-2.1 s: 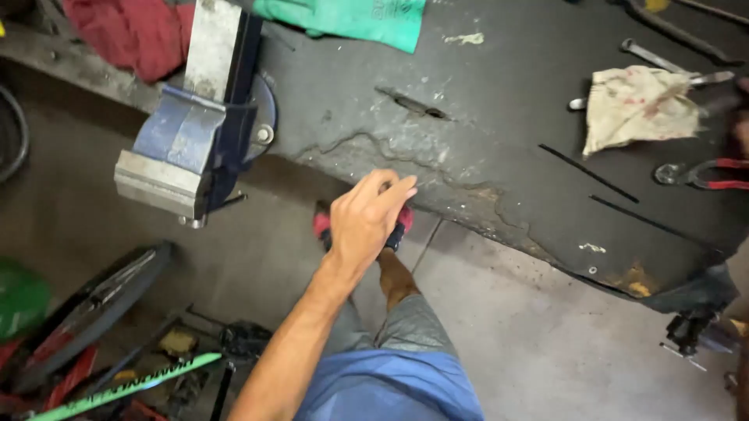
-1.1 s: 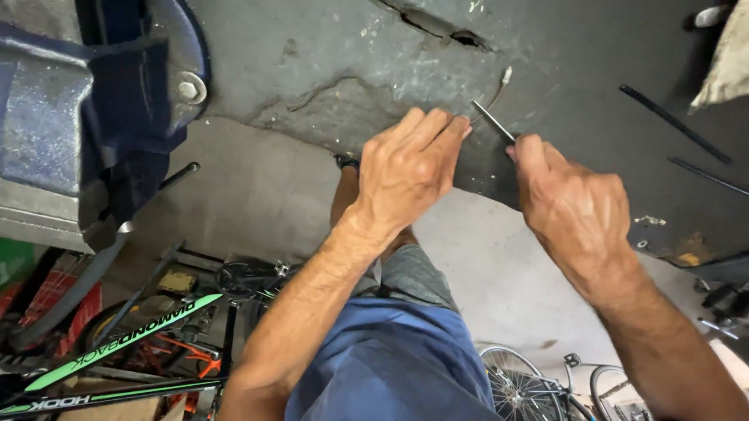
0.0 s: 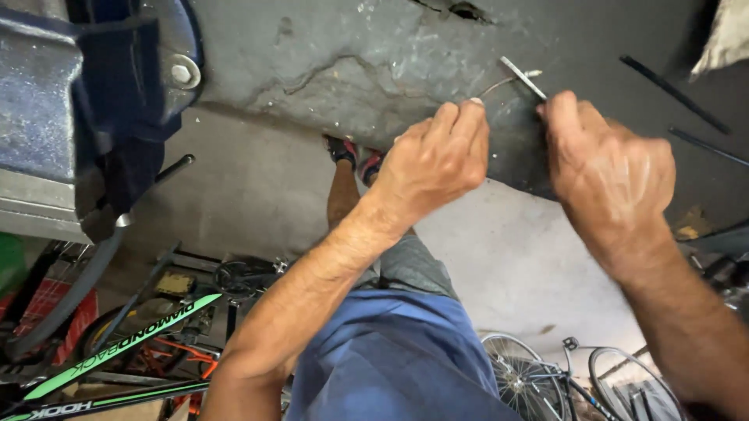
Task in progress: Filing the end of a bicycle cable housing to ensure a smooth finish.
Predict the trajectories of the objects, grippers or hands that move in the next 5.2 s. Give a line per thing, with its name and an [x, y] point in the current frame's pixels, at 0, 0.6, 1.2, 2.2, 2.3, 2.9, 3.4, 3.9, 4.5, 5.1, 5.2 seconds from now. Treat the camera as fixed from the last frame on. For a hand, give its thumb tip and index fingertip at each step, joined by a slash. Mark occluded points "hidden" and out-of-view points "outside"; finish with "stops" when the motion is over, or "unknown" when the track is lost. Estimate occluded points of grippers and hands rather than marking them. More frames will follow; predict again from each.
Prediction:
curved metal cable guide tube with white tip: [496, 85] [502, 84] [502, 84] [495, 87] [500, 83] [505, 79] [501, 85] [487, 99] [460, 132] stops
flat metal file blade with dark handle: [538, 94] [523, 108] [514, 117] [542, 88] [516, 112] [513, 108] [510, 112] [540, 120] [477, 159] [484, 145] [481, 145]
left hand: [468, 114]/[467, 148] [473, 99]/[470, 118] [480, 97]/[469, 112] [466, 100]/[463, 137] [479, 106]/[467, 145] [470, 117]/[476, 152] [479, 105]/[466, 130] [463, 125]/[459, 131] [444, 159]/[449, 164] [435, 160]/[444, 168] [435, 160]/[442, 172]
right hand: [545, 103]/[574, 134] [524, 126]/[552, 147] [522, 128]/[544, 148] [562, 102]/[581, 125] [549, 128]/[552, 142] [549, 139]/[542, 120] [532, 133]/[540, 141] [547, 138]/[553, 133] [488, 165]/[508, 181] [494, 163]/[519, 169] [489, 163]/[515, 168]

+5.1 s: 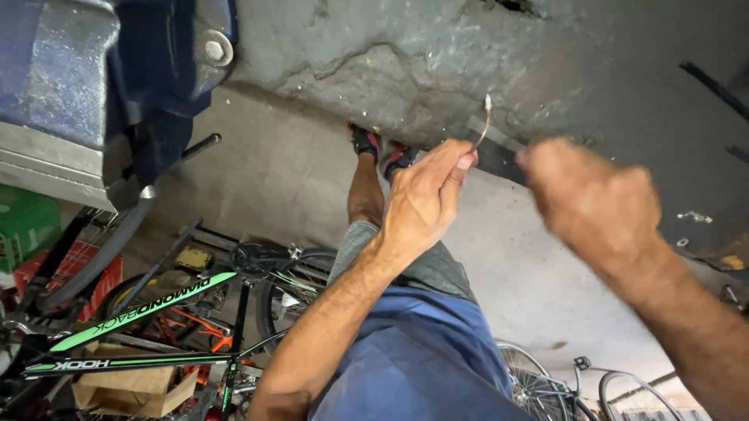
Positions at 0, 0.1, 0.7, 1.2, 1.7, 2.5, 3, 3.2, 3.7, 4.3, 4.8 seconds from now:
curved metal cable guide tube with white tip: [483, 133] [485, 134] [483, 137] [481, 144] [477, 144] [479, 147] [489, 140] [490, 141] [468, 138] outside outside
flat metal file blade with dark handle: [514, 146] [511, 147] [503, 153] [519, 132] [525, 135] [526, 147] [526, 162] [532, 155] [617, 114] [281, 16] outside
left hand: [460, 158]/[470, 167] [461, 157]/[467, 171] [449, 170]/[470, 155] [449, 171]/[464, 167] [442, 172]/[461, 164] [444, 167]/[453, 171] [446, 166]/[456, 172] [450, 163]/[458, 170] [433, 169]/[445, 171] outside outside
right hand: [522, 166]/[549, 175] [517, 166]/[545, 173] [556, 149]/[538, 145] [585, 134]/[559, 116] [608, 146]/[573, 134] [590, 151]/[571, 141] [610, 163]/[574, 144] [599, 160]/[582, 153] [620, 138]/[628, 132] [299, 57]/[318, 55] outside/[280, 15]

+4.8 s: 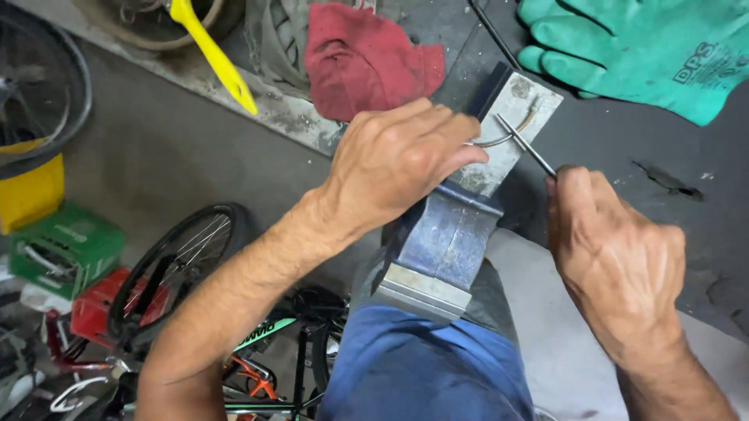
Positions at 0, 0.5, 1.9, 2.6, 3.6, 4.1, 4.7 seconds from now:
curved metal cable guide tube with white tip: [506, 138] [503, 129] [514, 117] [510, 116] [496, 118] [493, 114] [472, 108]
flat metal file blade with dark handle: [544, 166] [549, 163] [549, 164] [527, 167] [519, 166] [528, 164] [528, 175]
left hand: [492, 151]/[453, 147] [480, 143]/[443, 146] [452, 162]/[462, 173] [468, 154]/[459, 168] [466, 149]/[443, 156] [438, 157]/[436, 169] [458, 150]/[436, 172]
right hand: [554, 184]/[578, 210] [552, 185]/[578, 209] [581, 181]/[596, 203] [566, 186]/[573, 195] [525, 183]/[557, 203] [551, 191]/[550, 197] [566, 199]/[572, 207]

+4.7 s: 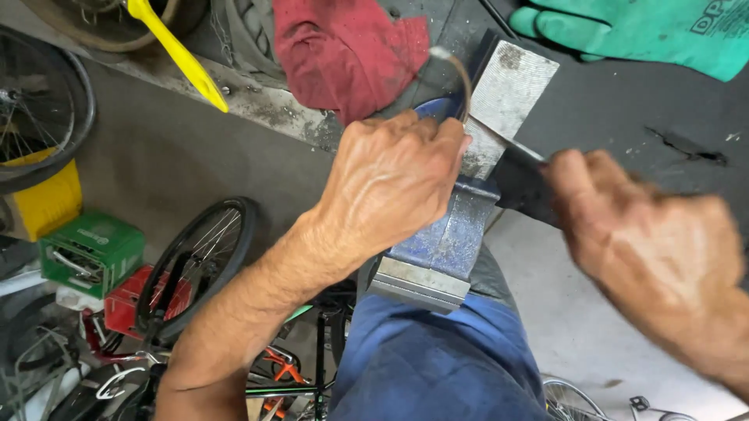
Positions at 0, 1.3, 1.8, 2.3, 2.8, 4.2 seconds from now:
curved metal cable guide tube with white tip: [467, 90] [488, 102] [488, 101] [481, 108] [473, 91] [503, 116]
flat metal file blade with dark handle: [534, 156] [524, 149] [525, 153] [548, 134] [573, 122] [569, 144]
left hand: [454, 137]/[433, 162] [458, 139]/[440, 161] [460, 139]/[436, 161] [458, 140]/[435, 160] [453, 140]/[434, 162] [421, 142]/[428, 160]
right hand: [576, 180]/[583, 187] [547, 159]/[575, 174] [543, 169]/[576, 183] [566, 151]/[589, 174] [577, 169]/[589, 166] [583, 179]/[605, 171]

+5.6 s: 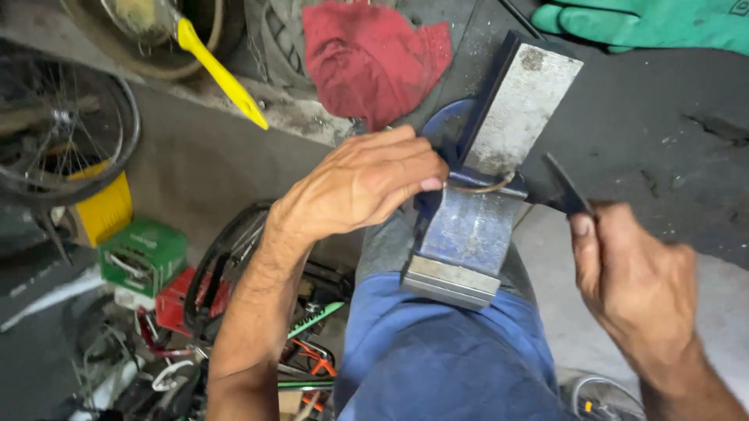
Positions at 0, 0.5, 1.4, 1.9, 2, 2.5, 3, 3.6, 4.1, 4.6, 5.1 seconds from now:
curved metal cable guide tube with white tip: [480, 191] [458, 172] [421, 278] [436, 278] [437, 273] [429, 281] [431, 281] [429, 282] [427, 277] [422, 277] [417, 282]
flat metal file blade with dark handle: [578, 199] [573, 227] [473, 326] [453, 299] [444, 294] [442, 288] [419, 287] [437, 280] [422, 279] [442, 272] hidden
left hand: [437, 181]/[432, 183] [427, 195]/[414, 185] [395, 262]/[375, 264] [374, 253]/[382, 269] [372, 253]/[383, 271] [399, 290]/[374, 278] [395, 285]/[373, 274] [386, 280]/[378, 281] [391, 285]/[386, 280] [384, 287]/[383, 282] [380, 285]/[373, 291]
right hand: [584, 221]/[596, 222] [573, 248]/[573, 253] [471, 348]/[476, 349] [450, 316]/[459, 310] [443, 313]/[447, 308] [433, 310]/[440, 325] [419, 310]/[432, 311] [428, 289]/[434, 299] [450, 347]/[457, 328] [440, 309]/[443, 319] [427, 296]/[428, 335]

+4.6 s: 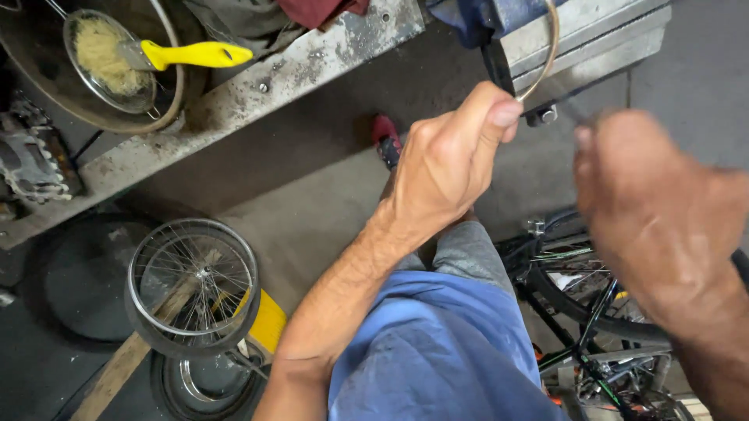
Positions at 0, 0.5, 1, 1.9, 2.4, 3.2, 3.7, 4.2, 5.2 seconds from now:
curved metal cable guide tube with white tip: [548, 66] [545, 66] [545, 71] [545, 71] [537, 76] [538, 61] [534, 54] [531, 48] [541, 47]
flat metal file blade with dark handle: [577, 116] hidden hidden hidden [583, 75] [581, 79] [573, 102] [538, 109] [615, 99]
left hand: [509, 116]/[505, 129] [498, 103]/[501, 144] [501, 115]/[503, 138] [499, 110]/[499, 138] [492, 95]/[481, 145] [531, 112]/[496, 92] [506, 100]/[499, 88] [494, 96]/[506, 95] [502, 102]/[517, 121]
right hand: [610, 157]/[626, 163] [579, 137]/[621, 177] [571, 135]/[614, 165] [596, 125]/[606, 148] [595, 88]/[624, 112] [585, 101]/[627, 137] [577, 126]/[621, 142] [560, 123]/[594, 151] [618, 114]/[643, 148]

